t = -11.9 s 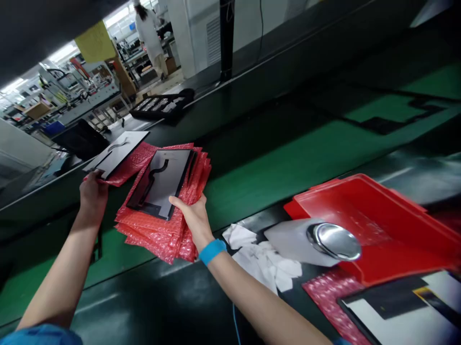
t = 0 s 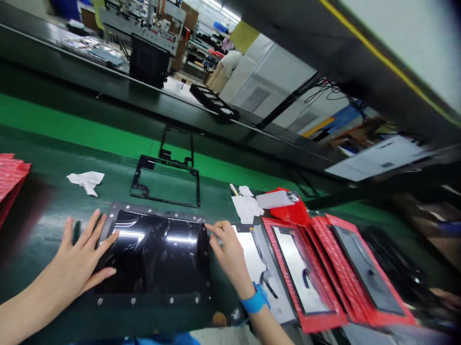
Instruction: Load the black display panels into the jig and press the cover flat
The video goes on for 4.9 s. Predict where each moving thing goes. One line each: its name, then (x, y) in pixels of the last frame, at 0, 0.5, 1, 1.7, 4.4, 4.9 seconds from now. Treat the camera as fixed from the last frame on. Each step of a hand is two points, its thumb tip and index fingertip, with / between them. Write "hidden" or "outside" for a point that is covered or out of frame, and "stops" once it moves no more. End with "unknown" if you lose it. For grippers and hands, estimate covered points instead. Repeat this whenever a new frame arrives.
black display panel with silver back: (157, 255) (157, 254) (154, 255) (157, 261) outside outside
black plastic bezel frame: (166, 181) (166, 181) (166, 181) (166, 181) hidden (158, 259)
left hand: (119, 263)/(119, 229) (130, 246)/(127, 208) (103, 273)/(116, 237) (118, 269)/(113, 232) unknown
right hand: (213, 235)/(203, 225) (205, 236)/(195, 221) (203, 285)/(209, 244) (179, 235)/(172, 217) unknown

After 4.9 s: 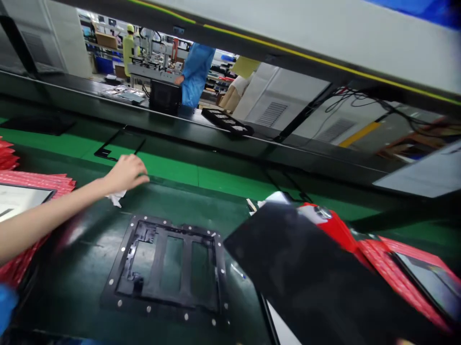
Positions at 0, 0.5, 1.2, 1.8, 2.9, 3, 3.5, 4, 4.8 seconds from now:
black display panel with silver back: hidden (174, 271) (166, 267) (153, 269) (168, 255) (170, 254) (171, 249) (169, 258) (170, 261)
black plastic bezel frame: (121, 143) (125, 150) (185, 195) stops
left hand: (151, 181)/(148, 179) (148, 155)/(147, 150) (131, 207)/(137, 185) (125, 247)/(136, 231) (141, 257)/(139, 230) (142, 248)/(141, 221) (147, 250)/(146, 216) (142, 249)/(144, 218) (134, 256)/(141, 227)

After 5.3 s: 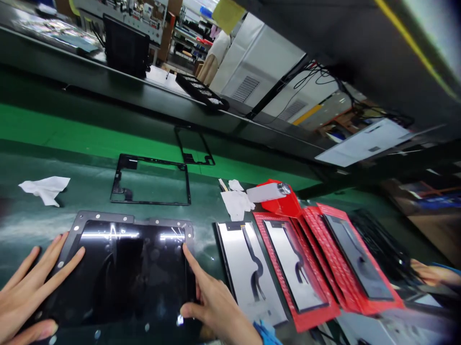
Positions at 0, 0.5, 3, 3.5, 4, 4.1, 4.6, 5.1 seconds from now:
black display panel with silver back: (122, 274) (128, 271) outside stops
black display panel with silver back: (250, 273) (250, 273) hidden hidden (146, 271) (145, 269) (145, 268) (140, 273)
black plastic bezel frame: (151, 179) (151, 179) (135, 275) (136, 275) hidden hidden hidden hidden
right hand: (186, 305)/(187, 244) (176, 270)/(174, 241) unknown

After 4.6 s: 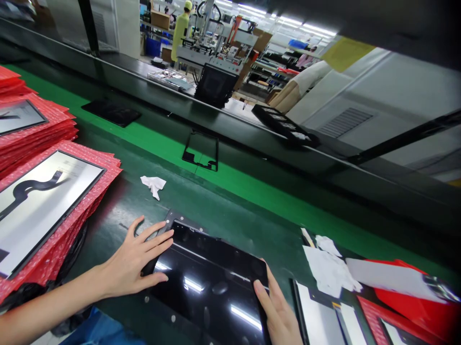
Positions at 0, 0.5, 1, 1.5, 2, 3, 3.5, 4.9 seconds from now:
black display panel with silver back: (212, 286) (207, 288) (212, 287) (211, 286) (207, 285) (201, 276) stops
left hand: (162, 273)/(176, 241) (158, 256)/(171, 233) (157, 264)/(173, 243) (158, 276)/(173, 241) (154, 274)/(172, 241) (176, 245)/(185, 216) (146, 272)/(164, 245) (175, 249)/(186, 217)
right hand: (258, 277)/(263, 259) (255, 276)/(263, 262) (253, 278)/(267, 267) (252, 278)/(266, 265) (248, 282)/(258, 272) (260, 289)/(246, 259) outside/(260, 299) (258, 256)/(264, 261)

